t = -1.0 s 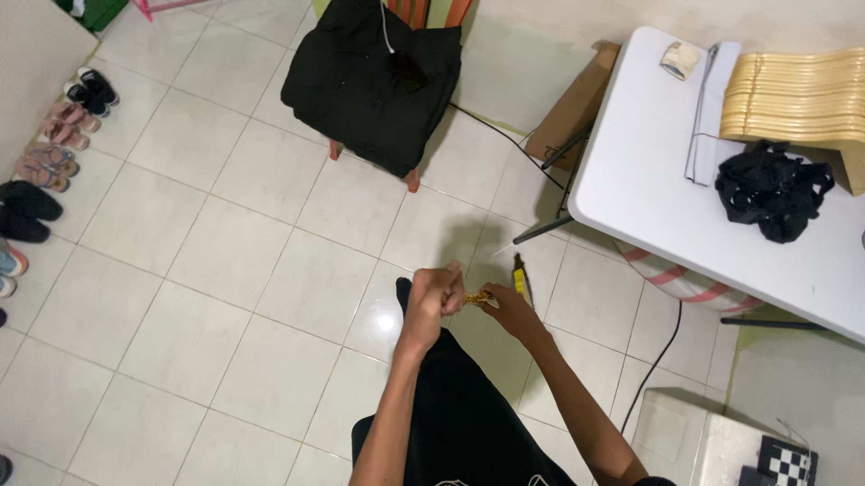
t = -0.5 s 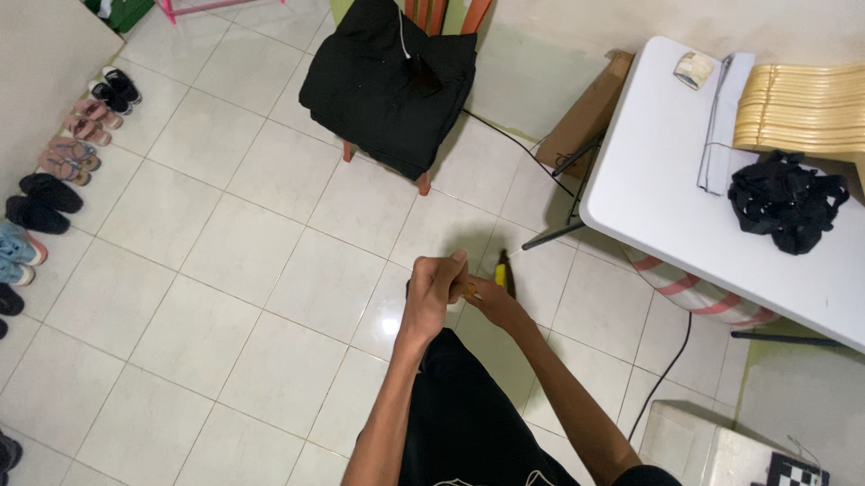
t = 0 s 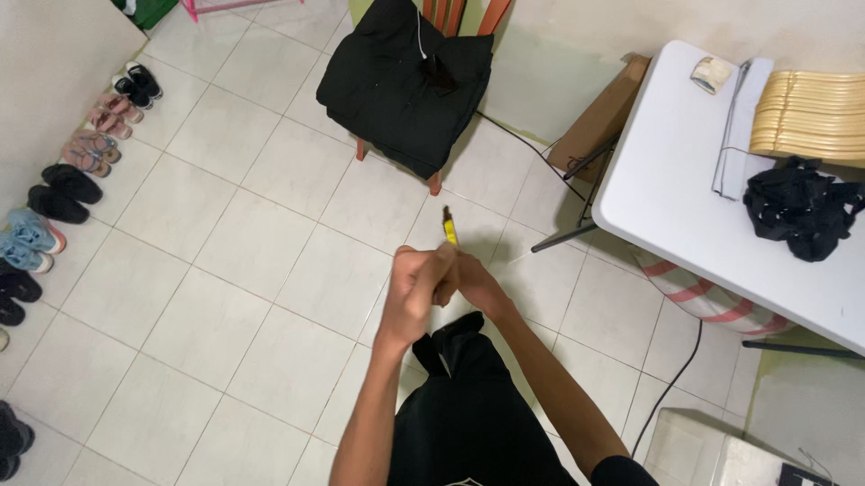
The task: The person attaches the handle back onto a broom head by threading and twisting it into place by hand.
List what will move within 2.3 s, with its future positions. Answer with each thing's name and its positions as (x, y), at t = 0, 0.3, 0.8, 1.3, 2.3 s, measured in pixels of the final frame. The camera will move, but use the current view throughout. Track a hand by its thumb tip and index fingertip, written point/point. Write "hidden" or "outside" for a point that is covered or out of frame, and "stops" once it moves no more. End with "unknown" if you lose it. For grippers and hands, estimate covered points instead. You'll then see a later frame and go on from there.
broom with yellow head and patterned handle: (450, 234) (503, 257) (522, 284) (546, 264) (599, 253)
left hand: (443, 250)/(433, 299) (432, 242)/(425, 289) (479, 250)/(462, 288) (488, 239)/(461, 277) (604, 229)/(568, 267)
right hand: (440, 277)/(441, 274) (464, 284)/(467, 269) (478, 302)/(477, 288) (495, 286)/(497, 275) (538, 275)/(543, 259)

